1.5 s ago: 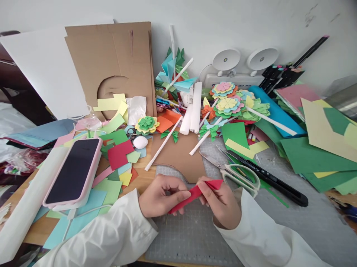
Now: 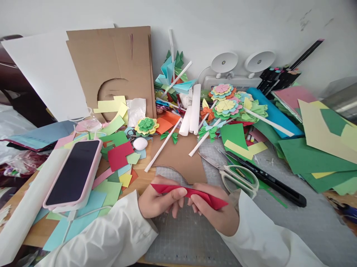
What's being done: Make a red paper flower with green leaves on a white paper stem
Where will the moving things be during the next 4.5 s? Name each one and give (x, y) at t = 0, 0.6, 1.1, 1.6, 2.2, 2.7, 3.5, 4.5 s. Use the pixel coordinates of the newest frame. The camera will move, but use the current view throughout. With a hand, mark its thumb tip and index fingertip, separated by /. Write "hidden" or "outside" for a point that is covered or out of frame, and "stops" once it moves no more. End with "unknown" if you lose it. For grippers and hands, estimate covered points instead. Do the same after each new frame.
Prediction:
folded red paper: (190, 191) (190, 185) (184, 188) (182, 183) (181, 189) (181, 193) (185, 193) (188, 193)
left hand: (188, 189)/(182, 209) (177, 169)/(185, 195) (186, 181)/(188, 201) (191, 185)/(193, 199) (191, 191)/(193, 201) (193, 200)/(194, 201) (188, 195)/(193, 206) (184, 191)/(197, 199)
right hand: (191, 194)/(192, 209) (201, 188)/(202, 173) (192, 192)/(190, 191) (194, 187)/(190, 186) (197, 189)/(190, 190) (201, 190)/(191, 194) (196, 194)/(190, 191) (199, 190)/(199, 199)

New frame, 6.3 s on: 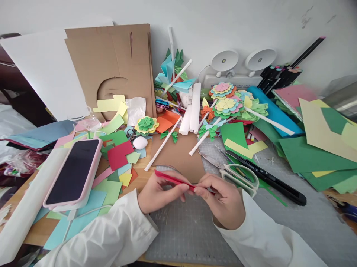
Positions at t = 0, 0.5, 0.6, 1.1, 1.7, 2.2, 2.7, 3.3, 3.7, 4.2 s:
folded red paper: (186, 184) (183, 184) (183, 184) (180, 187) (185, 191) (182, 188) (188, 185) (188, 184) (187, 190) (189, 192)
left hand: (189, 187)/(193, 189) (188, 188)/(193, 192) (188, 188)/(193, 192) (188, 189)/(188, 198) (185, 183)/(188, 200) (170, 167)/(187, 195) (189, 184)/(191, 197) (189, 180)/(191, 194) (189, 183)/(188, 197) (188, 185)/(193, 198)
right hand: (197, 187)/(197, 195) (198, 190)/(194, 191) (196, 190)/(193, 191) (191, 195)/(194, 200) (191, 193)/(197, 200) (194, 192)/(198, 199) (194, 192)/(197, 193) (196, 188)/(198, 201) (194, 190)/(195, 200) (195, 198)/(198, 201)

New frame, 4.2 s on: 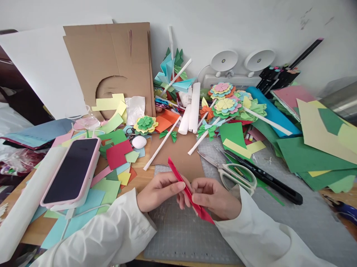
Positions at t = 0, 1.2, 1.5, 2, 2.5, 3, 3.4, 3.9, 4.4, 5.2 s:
folded red paper: (188, 191) (188, 192) (186, 190) (183, 190) (189, 179) (189, 191) (188, 186) (189, 197) (189, 197) (188, 205)
left hand: (187, 184)/(192, 197) (191, 185)/(187, 186) (186, 192)/(184, 186) (189, 187)/(183, 188) (184, 176)/(178, 176) (184, 186)/(183, 185) (183, 179)/(181, 178) (189, 193)/(180, 198) (190, 196)/(179, 199) (190, 203)/(175, 203)
right hand: (194, 197)/(197, 200) (192, 191)/(201, 200) (191, 195)/(199, 203) (189, 197)/(197, 206) (199, 182)/(200, 192) (189, 195)/(189, 187) (202, 188)/(196, 191) (190, 188)/(191, 197) (191, 187)/(185, 194) (190, 189)/(190, 194)

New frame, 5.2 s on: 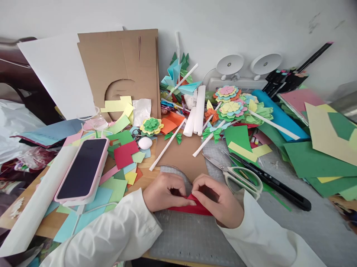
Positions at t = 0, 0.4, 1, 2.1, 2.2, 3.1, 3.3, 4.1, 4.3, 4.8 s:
folded red paper: (194, 205) (192, 202) (192, 199) (194, 199) (194, 199) (210, 179) (203, 180) (197, 183) (193, 194) (193, 194)
left hand: (196, 204)/(181, 203) (195, 200)/(187, 201) (195, 193)/(194, 192) (196, 193)/(193, 193) (196, 194)/(194, 194) (190, 184)/(199, 196) (196, 185)/(208, 189) (173, 169)/(181, 170) (191, 186)/(192, 177) (193, 187)/(192, 187)
right hand: (195, 190)/(196, 195) (195, 192)/(194, 196) (200, 188)/(195, 190) (202, 191)/(196, 191) (202, 192)/(196, 191) (218, 181)/(214, 179) (212, 184)/(208, 186) (207, 183)/(203, 183) (198, 185)/(196, 186) (197, 187)/(196, 187)

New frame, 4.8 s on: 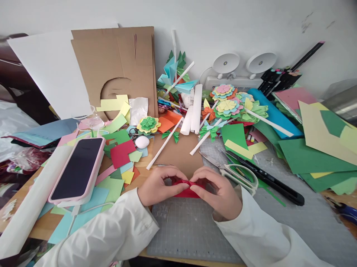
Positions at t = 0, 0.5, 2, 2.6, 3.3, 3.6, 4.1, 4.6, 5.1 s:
folded red paper: (190, 191) (191, 193) (186, 197) (188, 201) (188, 200) (188, 200) (189, 189) (190, 178) (188, 173)
left hand: (189, 185)/(189, 185) (190, 188)/(190, 187) (187, 185)/(192, 188) (186, 190)/(193, 193) (188, 188)/(190, 190) (190, 187)/(190, 190) (188, 186)/(194, 186) (191, 183)/(196, 201) (192, 183)/(194, 196)
right hand: (194, 185)/(192, 185) (195, 184)/(193, 188) (192, 186)/(193, 188) (193, 185)/(193, 191) (197, 185)/(196, 189) (195, 185)/(195, 190) (197, 183)/(195, 186) (202, 185)/(196, 189) (202, 183)/(196, 188)

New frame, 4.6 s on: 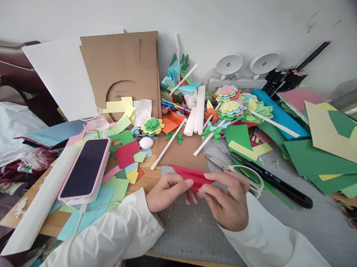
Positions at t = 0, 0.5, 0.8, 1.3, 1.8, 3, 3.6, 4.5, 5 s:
folded red paper: (194, 178) (192, 173) (191, 172) (190, 174) (191, 176) (194, 182) (193, 198) (195, 198) (194, 193)
left hand: (196, 183)/(200, 201) (197, 183)/(198, 196) (196, 185)/(196, 201) (196, 187)/(198, 205) (199, 191)/(201, 200) (184, 175)/(184, 177) (193, 186)/(196, 190) (197, 192)/(197, 192) (196, 187)/(198, 189)
right hand: (206, 185)/(201, 189) (206, 183)/(200, 188) (205, 182)/(200, 187) (207, 183)/(204, 189) (206, 185)/(204, 190) (209, 175)/(207, 178) (200, 185)/(196, 187) (204, 191)/(196, 195) (202, 189)/(198, 183)

